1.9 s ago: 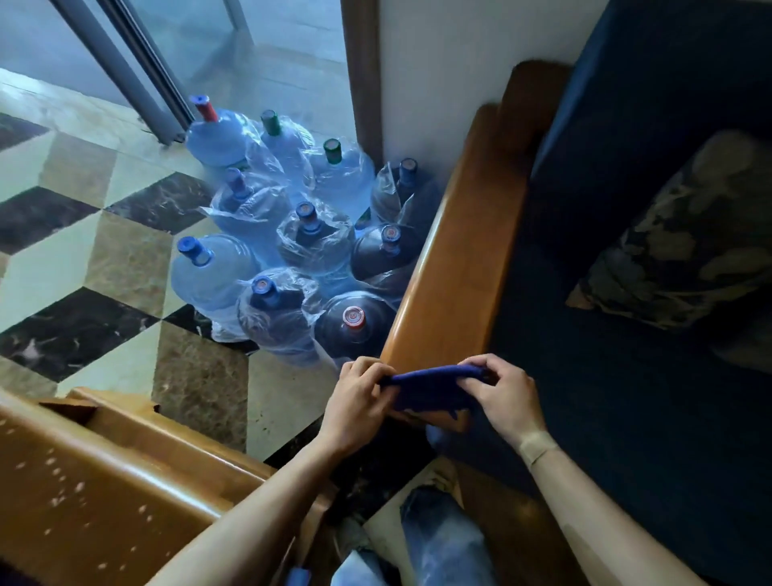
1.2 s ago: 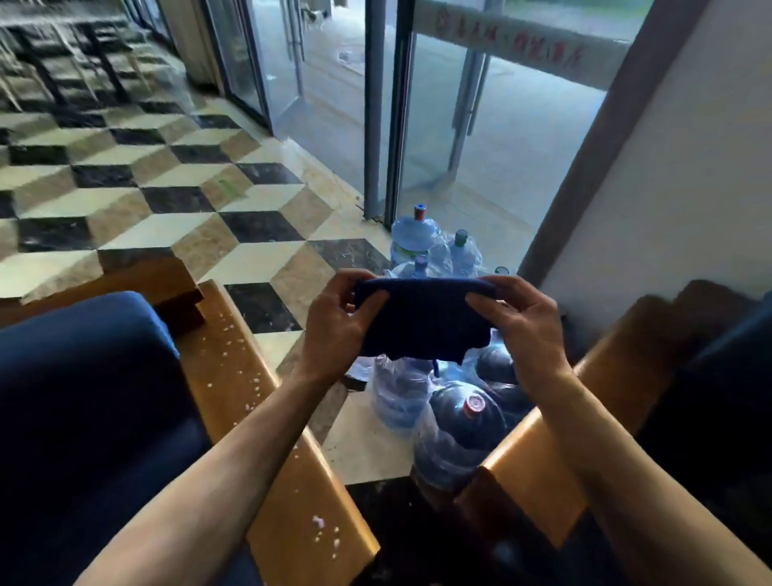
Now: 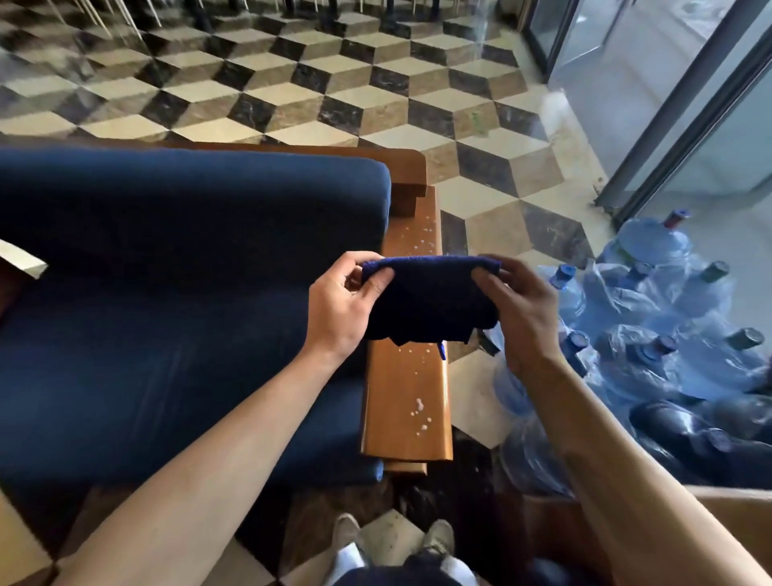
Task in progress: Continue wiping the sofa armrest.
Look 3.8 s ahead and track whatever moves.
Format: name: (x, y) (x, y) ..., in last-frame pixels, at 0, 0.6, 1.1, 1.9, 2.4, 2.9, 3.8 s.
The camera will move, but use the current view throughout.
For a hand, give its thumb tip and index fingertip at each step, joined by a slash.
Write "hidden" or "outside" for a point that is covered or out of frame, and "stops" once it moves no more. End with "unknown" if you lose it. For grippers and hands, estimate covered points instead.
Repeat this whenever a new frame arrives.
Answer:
blue cloth: (431, 298) (405, 446) (407, 430) (413, 321) (411, 388) (408, 317) (407, 272)
left hand: (388, 271)/(386, 263) (376, 427)/(374, 421) (383, 407)/(379, 395) (431, 343)/(428, 320) (441, 410)/(443, 378) (414, 347)/(427, 327) (419, 284)/(426, 268)
right hand: (477, 275)/(478, 259) (434, 433)/(434, 423) (430, 406)/(429, 399) (456, 367)/(452, 366) (457, 370)/(465, 360) (444, 332)/(452, 325) (417, 313)/(432, 298)

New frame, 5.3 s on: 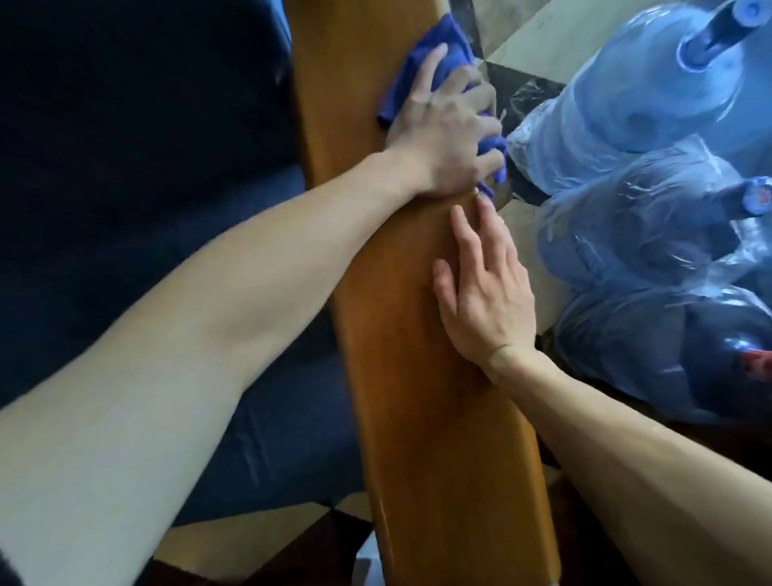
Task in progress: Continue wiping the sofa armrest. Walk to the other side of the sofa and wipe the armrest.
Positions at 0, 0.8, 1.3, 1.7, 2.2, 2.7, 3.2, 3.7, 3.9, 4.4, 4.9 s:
blue cloth: (442, 103) (459, 573) (395, 465) (329, 131) (424, 446) (472, 564) outside hidden hidden hidden hidden
left hand: (493, 167)/(480, 164) outside (397, 458)/(370, 412) (321, 120)/(298, 85) (492, 489)/(470, 419) (448, 530)/(455, 467) outside unknown
right hand: (444, 257)/(461, 215) (479, 342)/(500, 287) (444, 333)/(465, 275) (441, 327)/(461, 268) (467, 428)/(462, 359) (509, 547)/(515, 486) outside unknown

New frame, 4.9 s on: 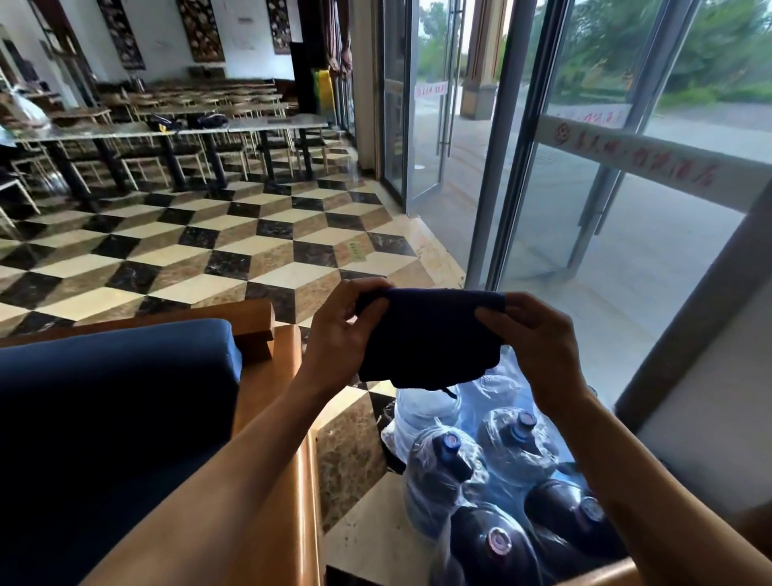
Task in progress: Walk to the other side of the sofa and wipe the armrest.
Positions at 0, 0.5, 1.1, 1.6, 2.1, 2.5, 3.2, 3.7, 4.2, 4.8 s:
blue cloth: (429, 337) (419, 309) (346, 244) (323, 218) (338, 190) (333, 174) (285, 158) (263, 153) (215, 162) (160, 177)
left hand: (381, 301)/(391, 285) (378, 278)/(385, 264) (318, 231)/(322, 221) (299, 207)/(301, 197) (317, 179)/(319, 171) (311, 163)/(311, 157) (266, 151)/(265, 146) (245, 149)/(243, 144) (197, 160)/(192, 156) (140, 178)/(133, 174)
right hand: (478, 316)/(482, 301) (457, 291)/(458, 281) (372, 233)/(370, 222) (346, 206)/(342, 198) (358, 178)/(356, 171) (348, 162)/(346, 156) (299, 148)/(297, 146) (271, 145)/(271, 141) (215, 153)/(215, 148) (156, 165)/(154, 161)

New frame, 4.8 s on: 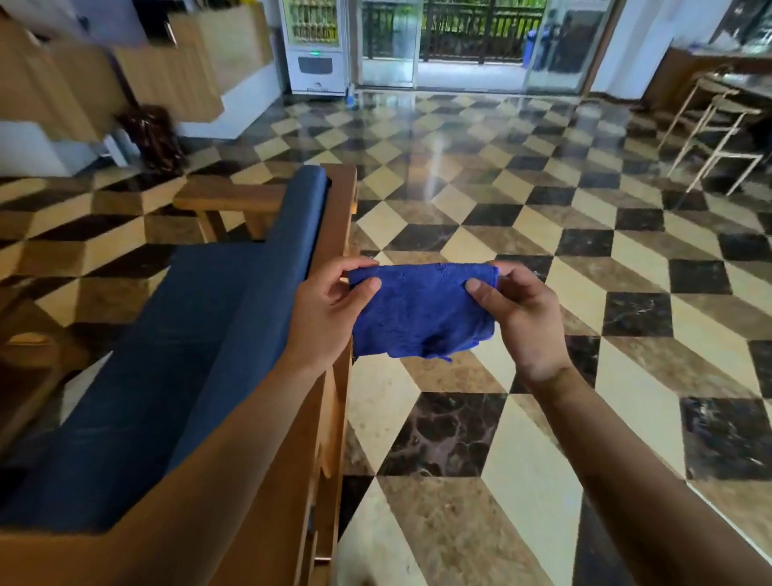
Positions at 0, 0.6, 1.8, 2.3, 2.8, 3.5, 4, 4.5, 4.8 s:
blue cloth: (423, 309) (397, 250) (397, 125) (395, 106) (408, 85) (365, 70) (314, 71) (307, 79) (306, 87)
left hand: (375, 280)/(374, 265) (361, 227)/(361, 214) (377, 116)/(377, 107) (379, 94)/(379, 87) (392, 77)/(391, 72) (348, 65)/(348, 60) (301, 70)/(302, 63) (299, 80)/(298, 70) (300, 89)/(300, 76)
right hand: (472, 285)/(475, 276) (437, 229)/(438, 223) (418, 117)/(418, 111) (414, 97)/(414, 91) (422, 79)/(421, 74) (374, 63)/(373, 57) (315, 63)/(314, 63) (301, 72)/(298, 68) (297, 80)/(294, 79)

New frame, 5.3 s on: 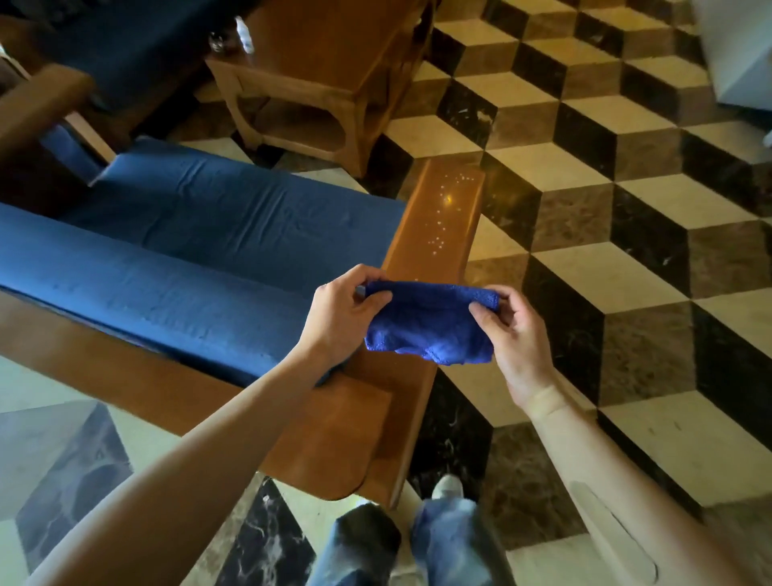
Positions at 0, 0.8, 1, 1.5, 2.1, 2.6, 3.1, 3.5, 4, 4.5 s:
blue cloth: (429, 321) (409, 357) (405, 355) (402, 281) (429, 268) (410, 344) (395, 269) (392, 312) (432, 196) (419, 239)
left hand: (385, 297)/(393, 287) (431, 357)/(426, 325) (442, 371)/(434, 330) (420, 283)/(418, 261) (442, 283)/(454, 265) (421, 370)/(439, 344) (414, 261)/(404, 245) (416, 319)/(408, 298) (451, 199)/(458, 185) (414, 260)/(437, 246)
right hand: (469, 309)/(473, 297) (431, 338)/(436, 332) (439, 334)/(447, 328) (455, 321)/(459, 313) (461, 298)/(463, 286) (427, 280)/(429, 267) (436, 273)/(436, 260) (440, 276)/(438, 261) (438, 277)/(437, 264) (436, 277)/(434, 268)

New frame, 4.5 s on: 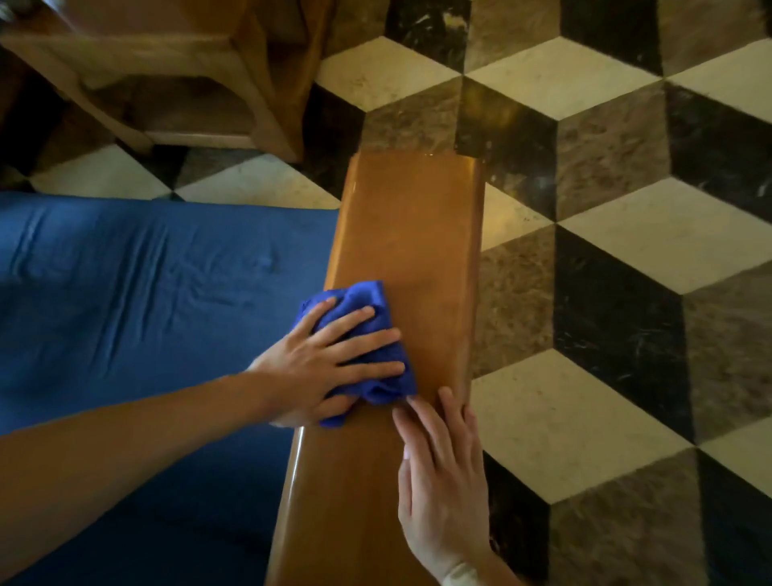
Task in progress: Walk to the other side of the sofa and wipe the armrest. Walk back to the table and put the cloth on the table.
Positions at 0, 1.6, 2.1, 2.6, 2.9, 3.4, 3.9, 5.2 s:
blue cloth: (359, 346) (425, 357) (384, 158) (348, 214) (338, 335) (377, 466) (369, 501) hidden
left hand: (357, 396)/(401, 358) (471, 411)/(480, 364) (408, 133)/(389, 152) (342, 194)/(341, 217) (363, 338)/(334, 315) (336, 439)/(330, 383) (302, 476)/(301, 470) unknown
right hand: (408, 446)/(403, 411) (461, 319)/(463, 287) (413, 297)/(451, 256) (416, 299)/(453, 258) (414, 308)/(449, 261) (382, 427)/(407, 404) (409, 470)/(409, 449) unknown

